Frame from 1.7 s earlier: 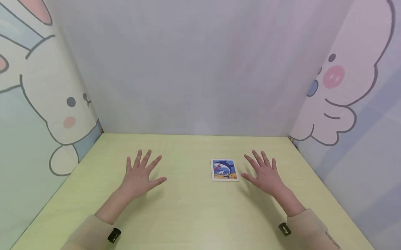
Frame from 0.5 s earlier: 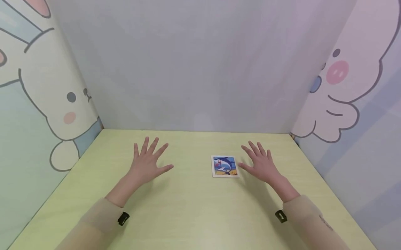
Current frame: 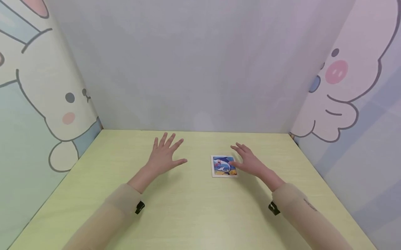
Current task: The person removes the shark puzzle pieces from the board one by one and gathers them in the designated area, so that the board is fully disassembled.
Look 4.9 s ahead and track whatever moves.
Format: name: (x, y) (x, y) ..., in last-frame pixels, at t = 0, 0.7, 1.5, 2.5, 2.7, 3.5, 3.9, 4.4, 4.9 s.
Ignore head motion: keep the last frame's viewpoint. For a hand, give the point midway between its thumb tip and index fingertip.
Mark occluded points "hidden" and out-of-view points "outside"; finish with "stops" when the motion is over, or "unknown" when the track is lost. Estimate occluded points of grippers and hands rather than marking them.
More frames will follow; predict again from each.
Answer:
blue and white corner puzzle piece: (217, 160) (217, 160) (217, 160) (217, 160) (217, 159) (212, 156) (199, 153) (186, 156) (179, 158)
left hand: (184, 151) (207, 155) (215, 164) (215, 163) (215, 161) (211, 154) (198, 152) (183, 154) (176, 156)
right hand: (232, 157) (226, 164) (225, 166) (222, 163) stops

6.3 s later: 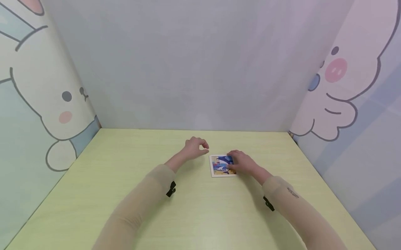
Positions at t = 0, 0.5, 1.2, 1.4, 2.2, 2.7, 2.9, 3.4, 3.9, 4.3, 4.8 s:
dark blue edge puzzle piece: (222, 159) (222, 159) (222, 159) (222, 159) (223, 158) (222, 158) (223, 158) (222, 158) (220, 156) (214, 154) (204, 153)
left hand: (208, 151) (216, 154) (219, 162) (219, 162) (219, 160) (219, 159) (219, 159) (219, 159) (216, 157) (210, 154) (200, 154)

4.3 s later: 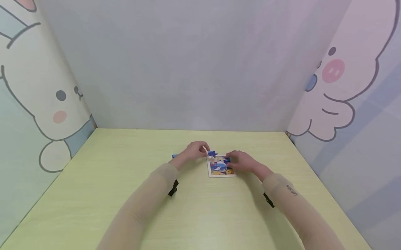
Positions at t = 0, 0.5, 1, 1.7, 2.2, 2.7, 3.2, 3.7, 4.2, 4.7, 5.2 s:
dark blue edge puzzle piece: (212, 154) (202, 153) (192, 156) (188, 157) stops
left hand: (209, 154) (198, 154) (187, 156) (184, 157) (191, 152) (205, 152) (219, 157) (225, 161) stops

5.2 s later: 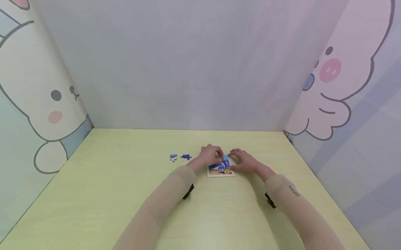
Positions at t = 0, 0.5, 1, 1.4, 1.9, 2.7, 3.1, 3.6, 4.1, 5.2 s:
light blue corner puzzle piece: (226, 158) (225, 158) (224, 156) (218, 154) (206, 155) (198, 157) stops
left hand: (223, 161) (223, 157) (223, 154) (217, 152) (205, 153) (197, 154) (200, 155) (208, 162) (211, 167) (211, 167)

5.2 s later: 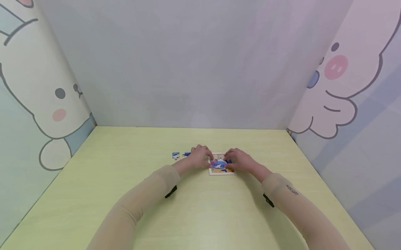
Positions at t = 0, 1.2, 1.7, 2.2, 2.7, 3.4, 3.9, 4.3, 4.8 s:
red and blue edge puzzle piece: (214, 163) (211, 159) (200, 156) (186, 159) (176, 164) stops
left hand: (213, 165) (209, 159) (196, 156) (182, 159) (172, 164) (172, 165) (176, 159) (191, 153) (208, 153)

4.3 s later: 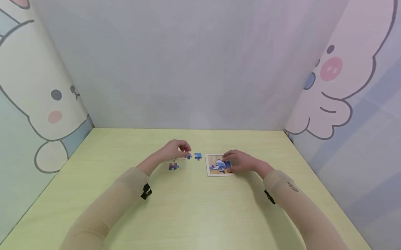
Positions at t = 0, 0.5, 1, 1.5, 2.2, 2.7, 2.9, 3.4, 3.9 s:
left hand: (189, 154) (206, 155) (216, 159) (218, 164) (219, 165) (220, 164) (220, 163) (222, 161) (219, 156)

